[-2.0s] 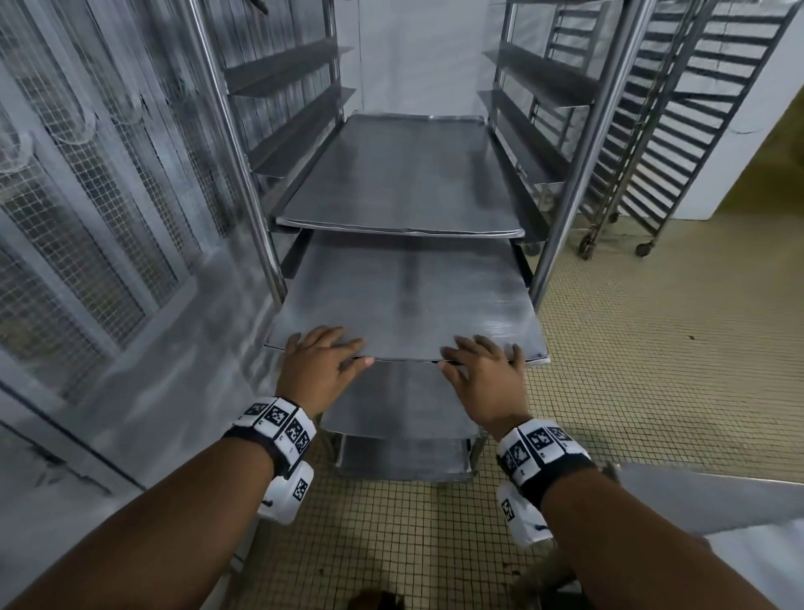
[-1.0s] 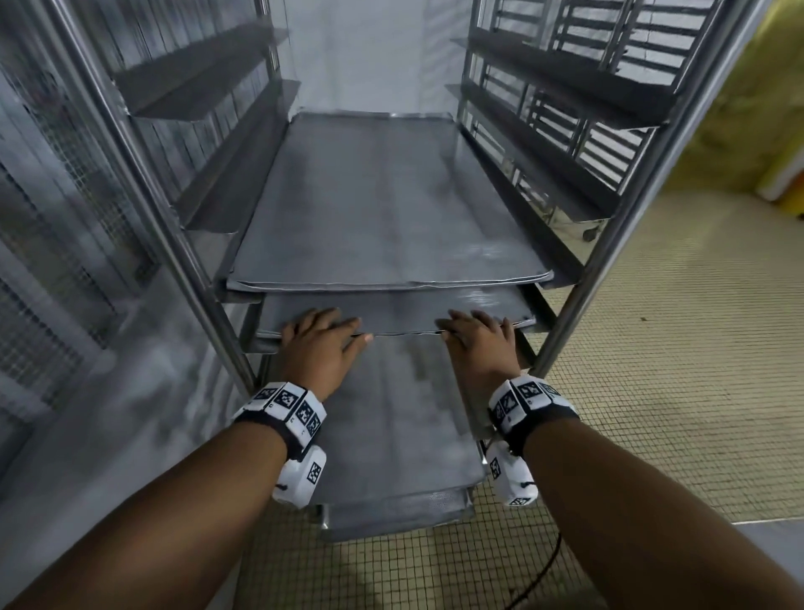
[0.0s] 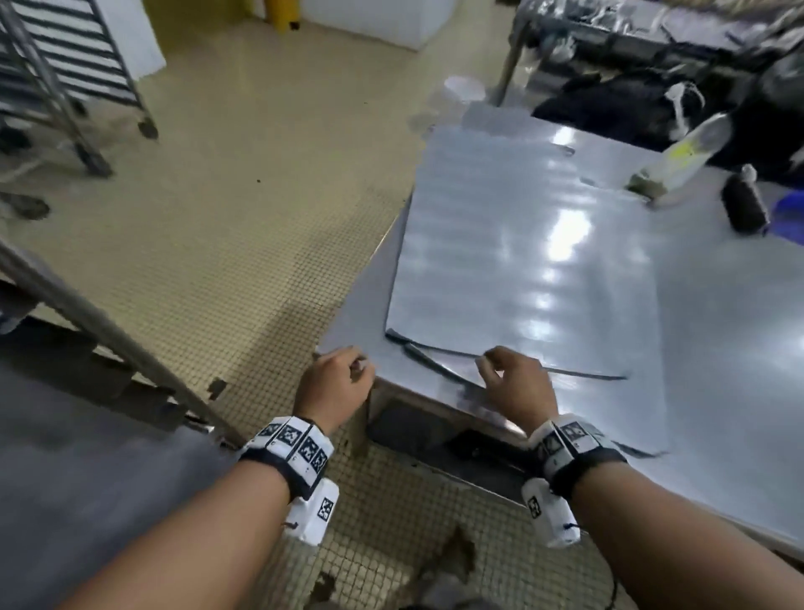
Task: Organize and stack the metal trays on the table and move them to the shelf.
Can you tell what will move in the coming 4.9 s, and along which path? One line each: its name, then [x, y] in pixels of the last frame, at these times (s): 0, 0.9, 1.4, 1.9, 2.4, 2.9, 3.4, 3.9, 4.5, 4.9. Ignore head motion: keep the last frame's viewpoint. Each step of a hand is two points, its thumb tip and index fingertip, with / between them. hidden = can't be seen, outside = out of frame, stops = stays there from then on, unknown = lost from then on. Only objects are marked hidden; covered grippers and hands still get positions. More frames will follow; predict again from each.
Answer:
streaked metal baking tray: [509, 245] [535, 226] [518, 220] [526, 230] [579, 259] [573, 255] [578, 258] [580, 280] [606, 302] [664, 320]
flat metal baking tray: [616, 377] [616, 377] [616, 377] [616, 377] [616, 377] [616, 377] [616, 377] [546, 405] [633, 463] [667, 480]
left hand: [371, 367]/[364, 369] [423, 285]/[403, 276] [423, 253]/[417, 249] [435, 249]/[418, 239] [474, 264]/[457, 256] [480, 263]/[459, 255] [468, 269]/[458, 269] [474, 296]/[461, 296] [496, 364]/[464, 333] [533, 475]/[498, 439]
right hand: [475, 359]/[479, 367] [600, 317]/[614, 317] [587, 281]/[610, 278] [597, 294]/[611, 288] [644, 337]/[665, 332] [634, 334]/[652, 329] [645, 346]/[656, 354] [663, 377]/[677, 372] [665, 376]/[676, 366] [663, 491]/[669, 465]

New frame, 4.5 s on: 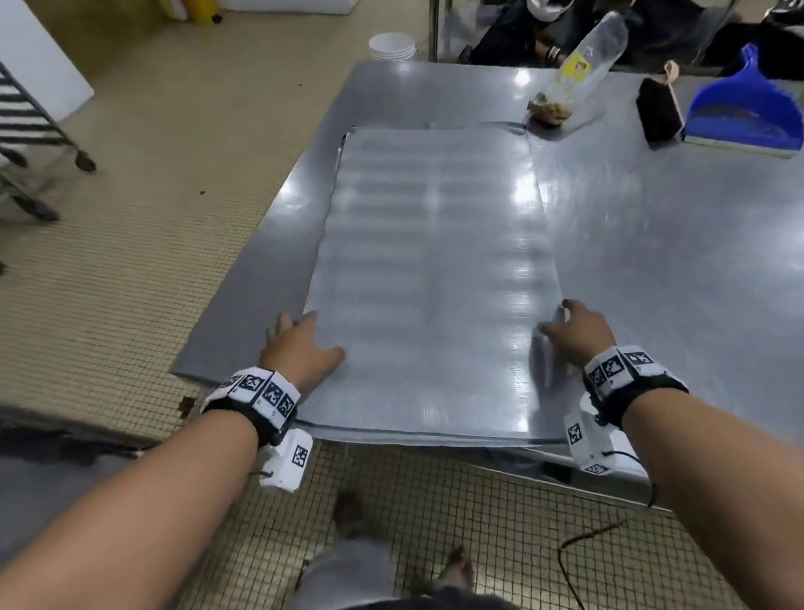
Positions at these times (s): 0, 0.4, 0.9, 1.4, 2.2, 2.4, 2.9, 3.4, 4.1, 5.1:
streaked metal baking tray: [435, 264] [435, 273] [419, 279] [425, 281] [422, 295] [416, 312] [426, 372] [427, 364] [462, 364] [277, 554]
flat metal baking tray: [431, 441] [431, 460] hidden hidden hidden hidden hidden hidden hidden hidden
left hand: [342, 351]/[318, 324] [368, 465]/[342, 431] [357, 456]/[332, 441] [321, 420]/[302, 395] [321, 456]/[295, 389] [302, 488]/[276, 389] [273, 483]/[267, 436] [286, 417]/[282, 413] [314, 422]/[310, 419] outside
right hand: [539, 325]/[559, 311] [500, 457]/[522, 425] [502, 457]/[537, 447] [531, 401]/[568, 396] [536, 434]/[580, 407] [531, 467]/[585, 437] [527, 532]/[573, 495] [568, 480]/[566, 497] [617, 424]/[622, 433] [537, 335]/[496, 300]

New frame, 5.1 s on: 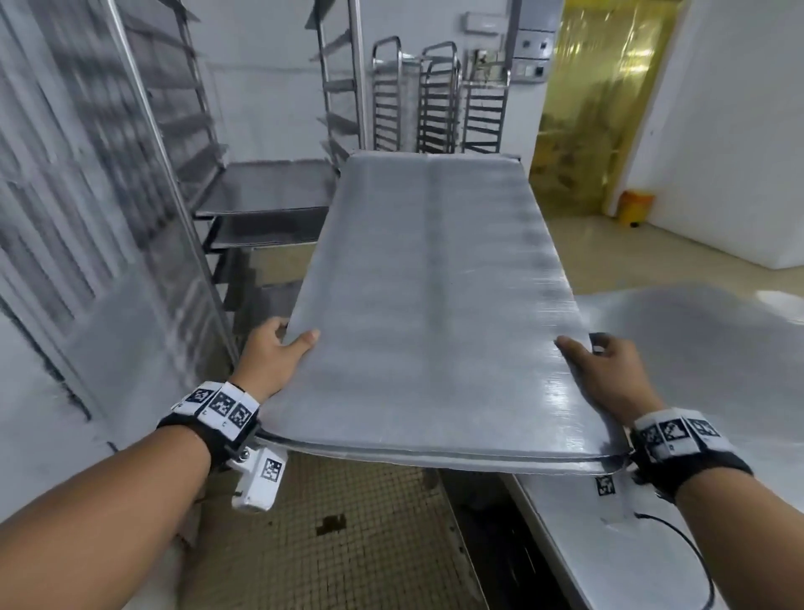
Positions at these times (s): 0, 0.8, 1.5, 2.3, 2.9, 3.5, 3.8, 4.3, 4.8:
streaked metal baking tray: [436, 283] [304, 365] [298, 341] [287, 310] [299, 288] [291, 279] [289, 278] [287, 271] [284, 267]
left hand: [318, 332]/[305, 330] [186, 439]/[160, 445] [198, 403]/[185, 407] [213, 354]/[198, 353] [233, 320]/[220, 323] [231, 298]/[217, 301] [230, 295]/[217, 298] [235, 302]/[218, 303] [238, 317]/[223, 312]
right hand: [559, 336]/[573, 349] [419, 376]/[438, 380] [396, 351]/[418, 361] [361, 320]/[385, 328] [360, 294]/[379, 298] [346, 276]/[363, 283] [346, 276]/[361, 280] [349, 289]/[366, 286] [342, 301]/[358, 294]

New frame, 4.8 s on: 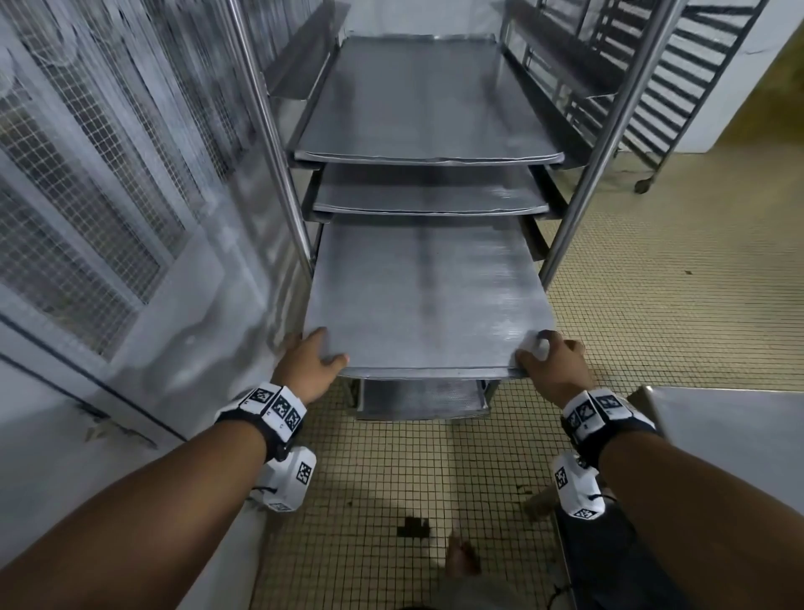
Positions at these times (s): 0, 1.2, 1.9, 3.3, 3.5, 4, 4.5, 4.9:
streaked metal baking tray: [427, 270] [428, 273] [432, 258] [425, 236] [423, 236] [428, 234] [428, 234] [431, 226]
tall wheeled steel tray rack: [427, 126] [427, 126] [427, 126] [427, 126] [427, 126] [427, 126] [451, 59] [453, 23]
left hand: [349, 356]/[327, 331] [385, 375]/[377, 346] [400, 348]/[389, 319] [408, 262]/[400, 257] [405, 260]/[398, 249] [366, 294]/[351, 288] [270, 26]/[237, 53] outside
right hand: [518, 353]/[540, 335] [462, 377]/[477, 365] [476, 345]/[482, 319] [448, 249]/[446, 244] [447, 249]/[446, 242] [502, 269]/[504, 285] [654, 16]/[663, 43] outside

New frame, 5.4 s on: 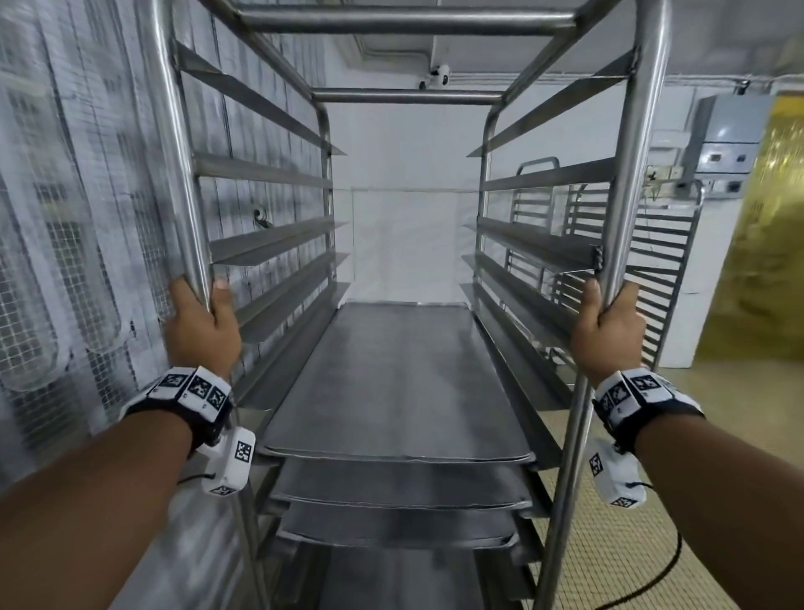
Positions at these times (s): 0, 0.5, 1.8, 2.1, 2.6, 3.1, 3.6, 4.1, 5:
flat metal baking tray: [400, 483] [402, 448] [394, 386] [392, 373] [388, 351] [389, 338] [388, 324] [399, 311] [410, 295]
streaked metal baking tray: [397, 526] [399, 486] [392, 415] [389, 400] [386, 376] [387, 361] [386, 345] [397, 330] [409, 311]
tall wheeled steel tray rack: [402, 358] [405, 342] [397, 312] [394, 305] [389, 292] [389, 285] [391, 279] [402, 270] [412, 260]
left hand: [215, 281]/[190, 285] [242, 268]/[222, 274] [281, 249]/[266, 253] [286, 245]/[272, 248] [293, 240]/[280, 241] [304, 235]/[294, 239] [315, 232]/[307, 233] [334, 227]/[326, 231] [357, 225]/[349, 226]
right hand: [597, 284]/[609, 302] [571, 272]/[584, 284] [519, 257]/[530, 268] [505, 252]/[516, 262] [486, 245]/[494, 254] [476, 240]/[485, 249] [470, 237]/[478, 244] [469, 231]/[477, 236] [472, 226]/[476, 231]

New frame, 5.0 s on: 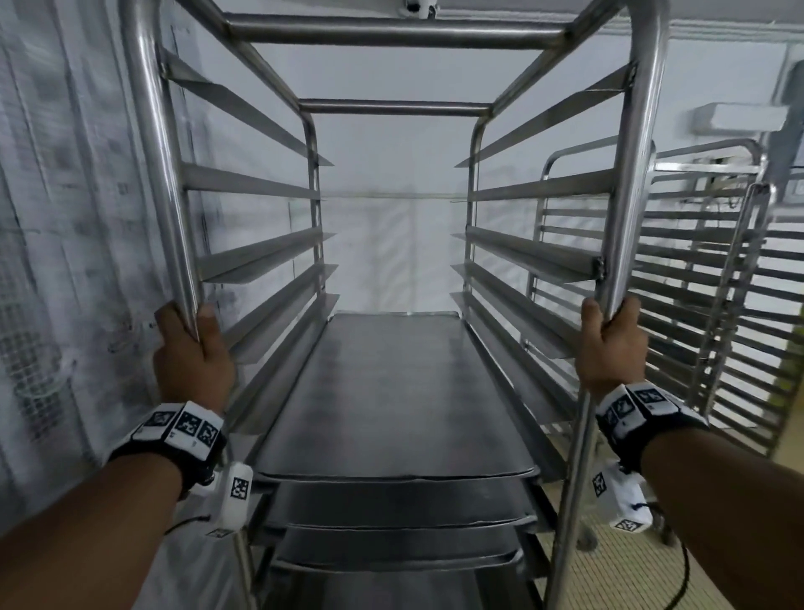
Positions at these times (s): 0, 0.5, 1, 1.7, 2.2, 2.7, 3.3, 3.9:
flat metal baking tray: [400, 504] [430, 435] [456, 390] [437, 352] [428, 330] [425, 317] [436, 311] [437, 310]
streaked metal baking tray: [397, 548] [431, 466] [459, 412] [438, 369] [428, 343] [425, 329] [436, 322] [437, 320]
tall wheeled steel tray rack: [396, 371] [424, 342] [447, 315] [432, 296] [425, 282] [424, 275] [434, 272] [434, 270]
left hand: [201, 310]/[183, 309] [270, 285]/[245, 282] [322, 273]/[300, 273] [333, 258]/[316, 260] [340, 251]/[328, 254] [348, 247]/[337, 250] [361, 244]/[348, 248] [363, 244]/[350, 246]
right hand: [594, 300]/[606, 314] [581, 281]/[588, 292] [569, 265]/[574, 275] [535, 255]/[542, 263] [516, 250]/[523, 257] [508, 247]/[515, 255] stops

